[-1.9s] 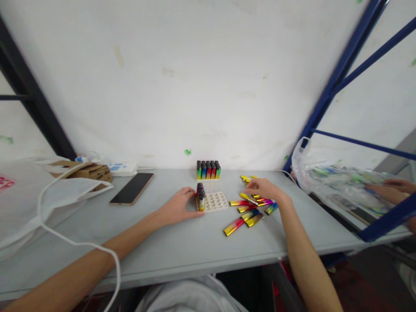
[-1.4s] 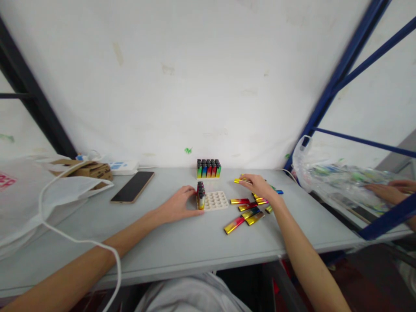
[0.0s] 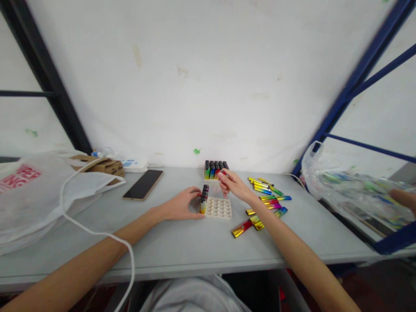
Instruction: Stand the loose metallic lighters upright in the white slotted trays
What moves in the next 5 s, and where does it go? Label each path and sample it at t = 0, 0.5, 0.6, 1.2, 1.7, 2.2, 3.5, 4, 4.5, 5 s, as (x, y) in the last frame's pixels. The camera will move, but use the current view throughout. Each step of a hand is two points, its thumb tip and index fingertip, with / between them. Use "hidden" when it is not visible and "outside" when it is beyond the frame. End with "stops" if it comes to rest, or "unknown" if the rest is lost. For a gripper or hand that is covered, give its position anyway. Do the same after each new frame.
red and gold lighter: (224, 178) (226, 186) (226, 186) (222, 183) (213, 193) stops
silver and gold lighter: hidden hidden hidden hidden hidden (251, 180) (233, 183) (228, 183) (227, 186) (220, 199)
right hand: (219, 174)/(221, 181) (219, 183)/(225, 192) (218, 184)/(224, 192) (216, 184)/(218, 188) (209, 192)/(213, 196) (245, 181)/(243, 179) (229, 178)/(230, 185) (222, 183)/(230, 192) (221, 187)/(229, 194) (215, 190)/(223, 199)

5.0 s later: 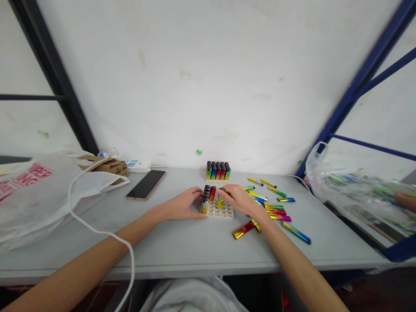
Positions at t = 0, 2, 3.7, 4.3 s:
silver and gold lighter: (221, 199) (211, 194) stops

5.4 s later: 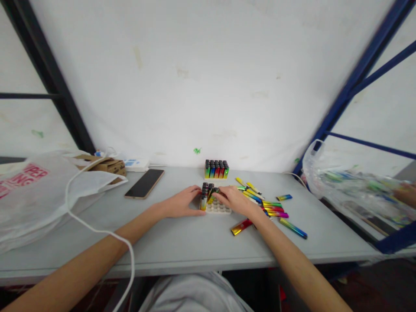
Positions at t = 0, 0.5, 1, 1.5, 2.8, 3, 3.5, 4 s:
blue and gold lighter: (285, 197) (285, 197) (285, 197) hidden (237, 180) (235, 178) (234, 183) (233, 183)
blue and gold lighter: (294, 228) (294, 228) (294, 228) (274, 212) stops
right hand: (213, 194)/(220, 200) (216, 190)/(222, 197) (286, 194)/(283, 185) (273, 193)/(269, 188) (232, 176)/(230, 184) (230, 175)/(231, 184) (227, 182)/(233, 191) (226, 181)/(229, 189)

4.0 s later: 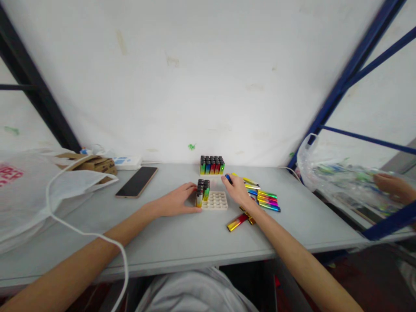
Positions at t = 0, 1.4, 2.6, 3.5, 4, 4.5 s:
blue and gold lighter: (229, 179) (206, 195) stops
red and gold lighter: (237, 222) (237, 222) (237, 222) (237, 222) (234, 205) (243, 197)
right hand: (222, 177)/(225, 185) (203, 198)/(207, 192) (250, 174)/(252, 177) (248, 231)/(241, 210) (239, 206)/(238, 201) (245, 183)/(243, 181)

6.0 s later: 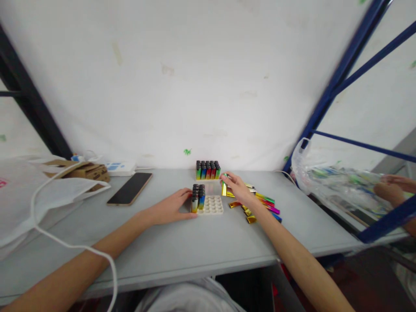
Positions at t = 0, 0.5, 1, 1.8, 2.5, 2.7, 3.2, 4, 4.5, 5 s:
green and gold lighter: (225, 185) (222, 181) (224, 186) (222, 185) (204, 205) (202, 206) (201, 205) (201, 205) (196, 206) (196, 205)
silver and gold lighter: (233, 182) (233, 182) (233, 182) (233, 182) (233, 182) (233, 182) (233, 182) (231, 175) (227, 179) (224, 180)
right hand: (221, 177)/(220, 180) (219, 178)/(215, 181) (220, 176)/(226, 192) (219, 178)/(215, 189) (203, 205)/(208, 203) (199, 208)/(207, 205) (237, 174)/(244, 184) (235, 174)/(231, 174) (230, 170)/(228, 174) (220, 177)/(222, 187)

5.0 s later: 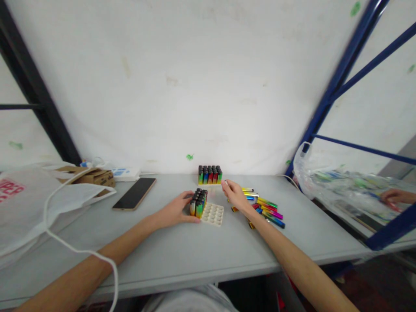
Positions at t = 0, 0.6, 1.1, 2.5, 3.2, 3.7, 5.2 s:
silver and gold lighter: (226, 185) (228, 186) (215, 194) (210, 198) stops
silver and gold lighter: (247, 190) (247, 190) (247, 190) (247, 190) (234, 187) (233, 182) (219, 201)
right hand: (222, 182)/(225, 191) (221, 186)/(229, 194) (213, 193)/(216, 198) (242, 181)/(247, 189) (231, 187)/(230, 187) (231, 181)/(229, 187) (217, 195)/(225, 203)

